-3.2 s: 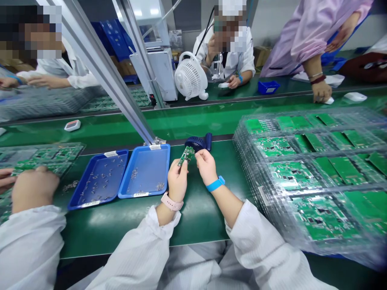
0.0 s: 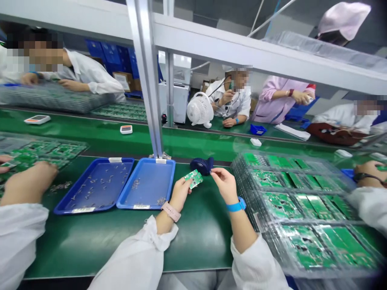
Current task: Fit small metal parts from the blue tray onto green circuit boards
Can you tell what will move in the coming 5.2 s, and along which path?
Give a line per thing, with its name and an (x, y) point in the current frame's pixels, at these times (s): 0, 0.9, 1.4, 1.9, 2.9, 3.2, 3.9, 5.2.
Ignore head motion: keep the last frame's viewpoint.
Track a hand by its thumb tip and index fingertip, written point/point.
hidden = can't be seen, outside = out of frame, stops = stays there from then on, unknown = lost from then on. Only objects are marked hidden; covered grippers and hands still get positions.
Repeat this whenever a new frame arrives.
green circuit board: (193, 179) (194, 180) (194, 181) (193, 181) (194, 178) (220, 218) (282, 156) (260, 156)
small metal part: (210, 172) (202, 180) (202, 181) (200, 183) hidden hidden hidden hidden
left hand: (194, 177)/(193, 182) (194, 180)/(192, 182) (193, 180)/(192, 182) (192, 181)/(191, 182) (196, 178)/(194, 179) (192, 174)/(204, 178) (199, 177)/(205, 181) (200, 178)/(205, 181)
right hand: (211, 172)/(209, 170) (205, 180)/(201, 182) (205, 181)/(200, 183) (203, 182)/(200, 184) (201, 183)/(199, 181) (243, 240)/(228, 232) (287, 158)/(283, 158) (267, 154)/(261, 151)

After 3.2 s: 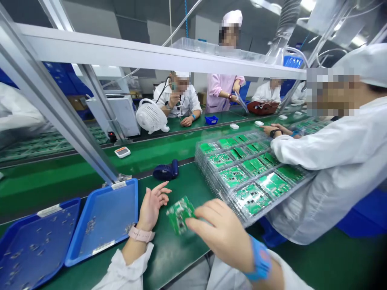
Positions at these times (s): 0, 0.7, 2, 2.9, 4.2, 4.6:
green circuit board: (181, 215) (224, 139) (213, 144) hidden (212, 147) (212, 147)
green circuit board: (207, 148) (207, 148) (207, 148) (206, 148) hidden (166, 189)
left hand: (150, 186)/(167, 183) (159, 186)/(170, 186) stops
right hand: (198, 224)/(185, 224) (228, 139)/(226, 140) (217, 141)/(213, 139) (208, 146)/(210, 147) (137, 197)/(130, 197) (102, 233)/(105, 236)

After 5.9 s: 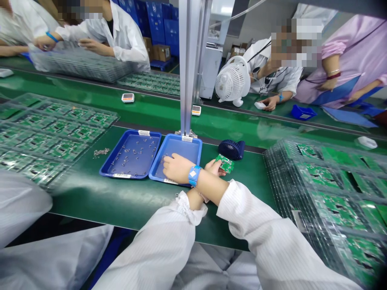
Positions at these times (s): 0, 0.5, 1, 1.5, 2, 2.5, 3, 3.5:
green circuit board: (225, 164) (225, 164) (225, 161) (219, 159) (220, 155) (222, 156) (224, 158) (226, 160)
small metal part: hidden hidden hidden (220, 168) (232, 166) stops
left hand: (223, 157)/(221, 160) (223, 158)/(219, 161) (220, 154)/(220, 157) (221, 159)/(217, 164) (224, 159)/(222, 157) (227, 161)/(223, 158) (228, 162)/(225, 160) (230, 164)/(227, 162)
right hand: (167, 172)/(169, 174) (166, 171)/(169, 174) (195, 156)/(193, 156) (222, 172)/(219, 172) (234, 165)/(233, 169) (232, 166)/(232, 170) stops

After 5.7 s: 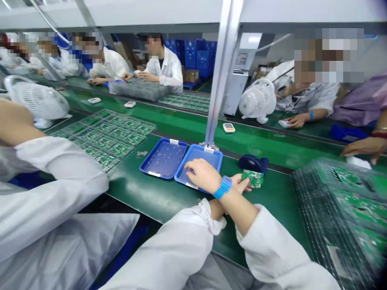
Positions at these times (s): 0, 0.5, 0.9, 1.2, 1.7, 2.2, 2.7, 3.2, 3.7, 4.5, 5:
green circuit board: hidden (252, 179) (247, 175) (243, 172) (242, 174) (240, 175) (239, 175) (238, 173) (258, 179) outside (354, 173)
small metal part: hidden hidden (198, 152) (258, 177) (252, 181) (249, 181) (247, 181) hidden hidden hidden hidden
right hand: (189, 170)/(184, 169) (169, 162)/(166, 162) (202, 155)/(197, 154) (261, 179)/(259, 176) (255, 183)/(251, 182) (253, 182)/(248, 183) (250, 183)/(246, 184) (257, 180)/(253, 177) (266, 189)/(263, 191) outside (355, 165)/(353, 168)

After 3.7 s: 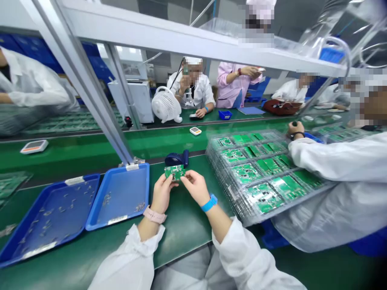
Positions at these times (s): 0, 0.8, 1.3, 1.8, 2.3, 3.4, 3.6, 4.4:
green circuit board: (175, 172) (234, 132) (224, 138) (224, 140) stops
right hand: (182, 177)/(183, 179) (240, 127)/(241, 128) (224, 134)/(224, 135) (230, 136)/(224, 134) (229, 137)/(223, 134) (231, 140)/(224, 140) (241, 137)/(235, 136) (290, 185)/(296, 188)

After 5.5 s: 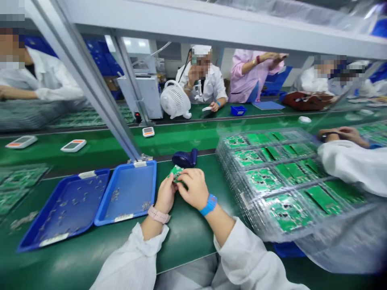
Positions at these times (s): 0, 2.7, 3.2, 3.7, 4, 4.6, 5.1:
small metal part: hidden hidden hidden (155, 173) (182, 168) stops
right hand: (180, 183)/(177, 181) (146, 195)/(151, 196) (135, 195)/(129, 201) (157, 174)/(156, 174) (184, 168)/(184, 168) (182, 170)/(189, 166) (184, 171)/(190, 166)

